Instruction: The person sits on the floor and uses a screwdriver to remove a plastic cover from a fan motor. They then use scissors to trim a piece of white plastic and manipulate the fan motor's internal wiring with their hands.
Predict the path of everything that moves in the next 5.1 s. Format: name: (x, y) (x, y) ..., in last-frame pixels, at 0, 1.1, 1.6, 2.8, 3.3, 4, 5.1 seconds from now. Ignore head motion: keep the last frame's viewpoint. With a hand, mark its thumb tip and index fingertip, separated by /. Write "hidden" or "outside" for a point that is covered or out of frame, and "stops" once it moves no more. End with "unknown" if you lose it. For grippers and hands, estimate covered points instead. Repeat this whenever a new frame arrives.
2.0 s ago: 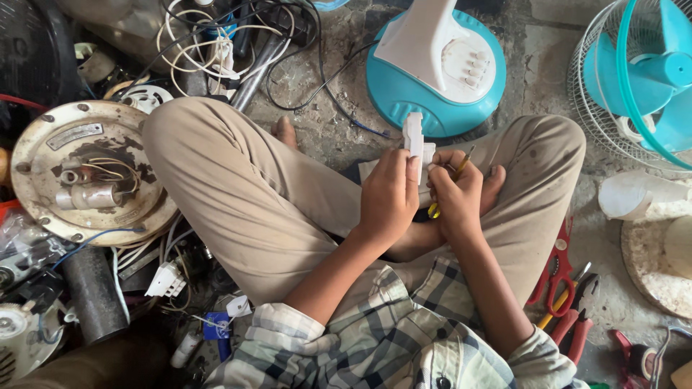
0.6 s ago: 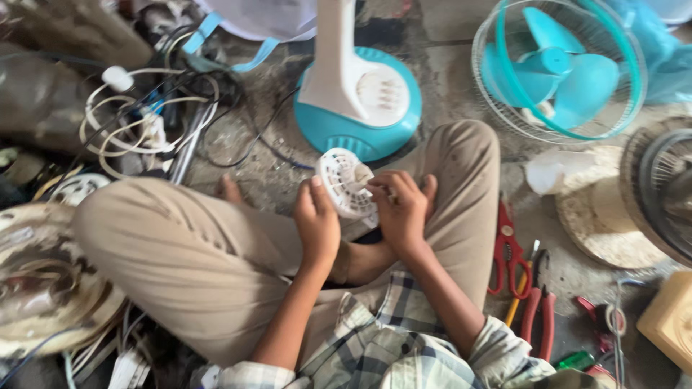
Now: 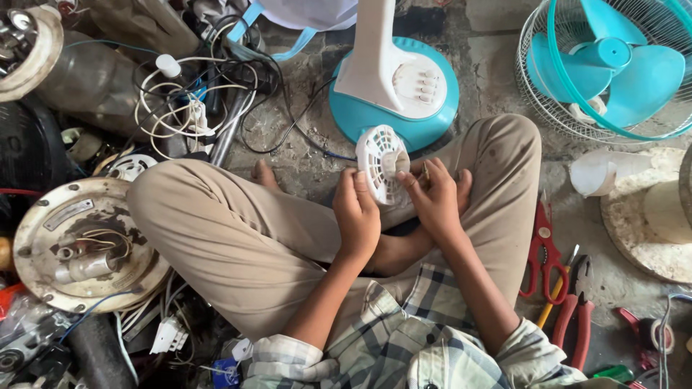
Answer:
white round slotted motor cover: (383, 164) (352, 171) (374, 179) (363, 170) (362, 171) (349, 164) (333, 160)
yellow tester screwdriver: (426, 173) (368, 369) hidden (398, 232) stops
red-handled scissors: (543, 254) (543, 254) (543, 254) (552, 250) (567, 245) (413, 172) (387, 227)
left hand: (359, 174)/(365, 178) (338, 160)/(334, 157) (343, 172)/(354, 166) (363, 179)/(353, 160) (339, 172)/(342, 159) (334, 179)/(336, 161) (362, 192)/(331, 173)
right hand: (400, 174)/(410, 176) (362, 351)/(368, 338) (444, 162)/(451, 140) (543, 271)/(581, 277) (550, 247)/(549, 247) (437, 200)/(455, 159) (377, 259)/(371, 228)

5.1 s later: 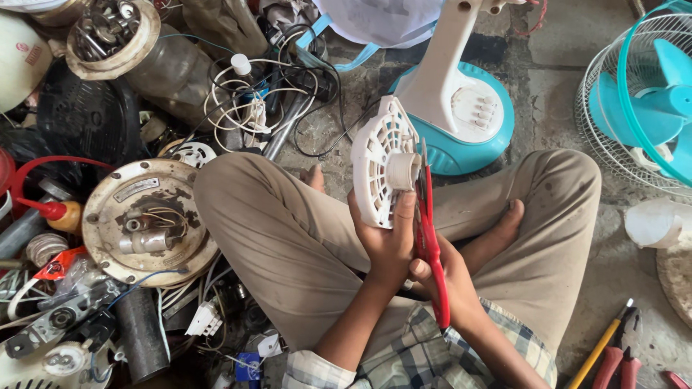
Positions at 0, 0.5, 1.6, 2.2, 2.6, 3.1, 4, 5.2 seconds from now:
white round slotted motor cover: (384, 162) (395, 167) (372, 178) (382, 181) (377, 180) (390, 177) (432, 196) (437, 195)
red-handled scissors: (429, 232) (434, 231) (581, 227) (582, 287) stops
translucent white plastic piece: (656, 223) (656, 223) (656, 223) (679, 205) (686, 325) outside hidden hidden
left hand: (409, 196)/(379, 175) (419, 204)/(389, 183) (379, 185)/(355, 165) (380, 186)/(365, 164) (378, 184)/(372, 162) (387, 179)/(374, 159) (409, 178)/(422, 177) (368, 167)/(417, 166)
right hand: (415, 263)/(407, 235) (419, 257)/(411, 229) (580, 266)/(603, 262) (635, 219)/(665, 223) outside outside (454, 224)/(476, 181) (493, 214)/(502, 197)

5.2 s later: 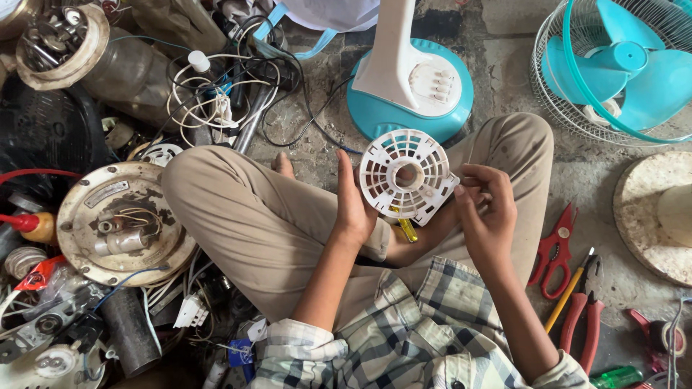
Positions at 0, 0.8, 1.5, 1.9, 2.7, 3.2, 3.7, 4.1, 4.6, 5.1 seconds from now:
white round slotted motor cover: (407, 176) (408, 179) (405, 181) (399, 183) (406, 182) (408, 194) (449, 183) (449, 181) (497, 176) (543, 183)
left hand: (337, 154)/(387, 150) (340, 153)/(387, 151) (346, 153)/(392, 153) (354, 155)/(397, 160) (353, 153)/(394, 157) (394, 162)/(405, 176) (313, 155)/(347, 157) (317, 157)/(345, 162) (322, 161)/(345, 164) (516, 214)/(521, 182)
right hand: (460, 189)/(467, 172) (452, 196)/(464, 173) (423, 210)/(431, 178) (385, 207)/(393, 163) (426, 214)/(434, 183) (423, 199)/(423, 170) (461, 191)/(447, 180) (465, 192)/(448, 183) (514, 185)/(510, 165) (569, 199)/(547, 175)

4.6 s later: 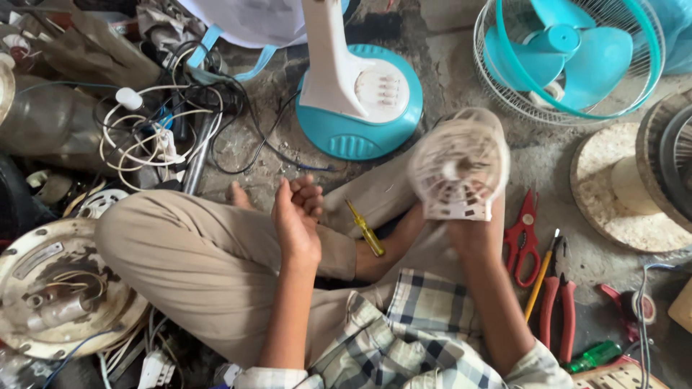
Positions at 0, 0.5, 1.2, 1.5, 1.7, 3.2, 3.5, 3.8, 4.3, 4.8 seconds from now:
white round slotted motor cover: (457, 171) (502, 171) (485, 183) (482, 206) (488, 201) (308, 184) (299, 185) (350, 205) (376, 205) (376, 203)
yellow tester screwdriver: (367, 230) (367, 230) (367, 230) (367, 230) (367, 230) (367, 230) (359, 224) (416, 205) (395, 200) (392, 206)
left hand: (280, 181)/(305, 180) (474, 217)/(474, 185) (536, 207)/(545, 188) (520, 225)/(526, 206) (505, 226)/(512, 194) (272, 178)/(271, 172) (262, 180)/(263, 168) (321, 183)/(331, 181) (354, 182)/(365, 180) (373, 199)/(373, 178)
right hand: (474, 177)/(469, 157) (528, 184)/(505, 163) (509, 203)/(481, 185) (488, 207)/(477, 189) (500, 206)/(498, 180) (432, 210)/(438, 188) (378, 232)/(378, 213) (433, 219)/(426, 199) (413, 214)/(408, 191) (410, 217)/(404, 195)

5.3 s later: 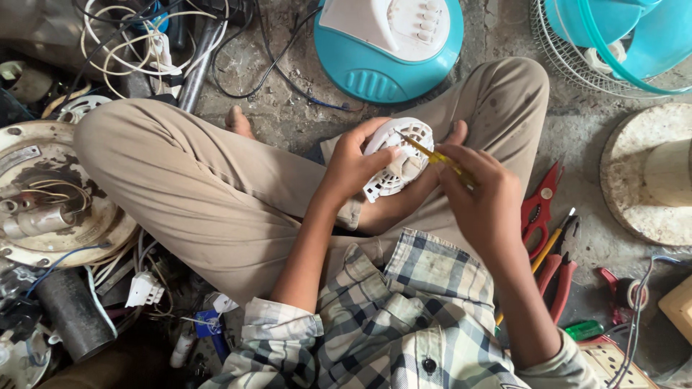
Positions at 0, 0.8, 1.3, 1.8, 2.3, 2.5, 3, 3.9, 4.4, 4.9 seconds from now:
white round slotted motor cover: (398, 158) (402, 157) (408, 163) (401, 160) (399, 161) (398, 162) (396, 164) (392, 170) (392, 174) (385, 175)
yellow tester screwdriver: (435, 156) (429, 116) (414, 125) (473, 123) (440, 153) (432, 156) (434, 141) (420, 142) (439, 158) (394, 134)
left hand: (395, 153)/(398, 127) (401, 155)/(401, 124) (408, 156)/(410, 138) (392, 138)/(405, 139) (390, 139)/(397, 137) (388, 137)/(396, 136) (384, 138)/(392, 137) (379, 157)/(387, 142) (384, 166)/(387, 148) (363, 158)/(370, 149)
right hand: (444, 170)/(443, 148) (458, 113)/(443, 97) (444, 117)/(416, 110) (486, 133)/(477, 116) (461, 164)/(452, 142) (451, 171)/(447, 151) (459, 142)/(449, 133) (456, 147)/(430, 130) (460, 158)/(434, 150) (435, 124)/(400, 118)

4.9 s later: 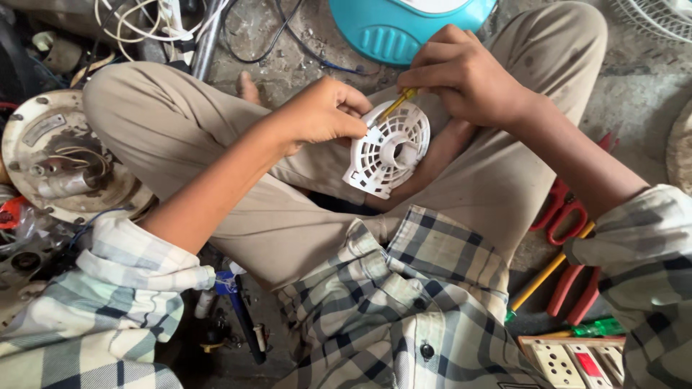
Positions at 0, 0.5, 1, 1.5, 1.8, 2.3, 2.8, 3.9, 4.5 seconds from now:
white round slotted motor cover: (389, 148) (396, 145) (390, 143) (370, 119) (363, 102) (220, 143) (246, 146) (357, 112) (295, 51)
yellow tester screwdriver: (398, 103) (417, 108) (435, 121) (520, 139) (485, 201) (467, 252) (467, 252) hidden hidden
left hand: (365, 130)/(375, 120) (352, 125)/(374, 120) (389, 136)/(391, 127) (321, 109)/(333, 101) (307, 102)/(321, 88) (215, 133)/(238, 89) (229, 128)/(261, 104) (320, 120)/(320, 110) (296, 75)/(277, 67)
right hand: (445, 91)/(405, 85) (452, 111)/(425, 94) (471, 130)/(459, 114) (529, 159)/(525, 155) (489, 210)/(483, 189) (420, 156)/(418, 139) (538, 123)/(516, 118) (400, 150)/(414, 103) outside

